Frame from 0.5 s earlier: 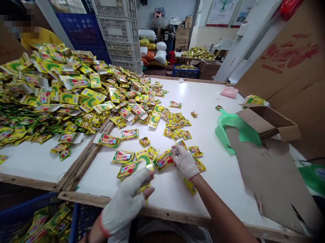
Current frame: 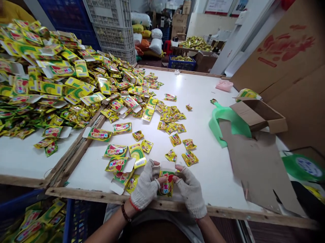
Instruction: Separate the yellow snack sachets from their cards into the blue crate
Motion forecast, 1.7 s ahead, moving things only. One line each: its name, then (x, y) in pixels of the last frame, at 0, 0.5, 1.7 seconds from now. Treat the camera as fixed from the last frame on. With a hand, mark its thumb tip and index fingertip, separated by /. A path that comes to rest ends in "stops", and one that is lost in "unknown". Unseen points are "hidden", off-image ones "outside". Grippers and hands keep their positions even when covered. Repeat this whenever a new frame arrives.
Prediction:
yellow-green snack card with red picture: (167, 182) (161, 186) hidden
right hand: (176, 176)/(175, 168) (167, 171)/(162, 166) (117, 220)/(103, 209)

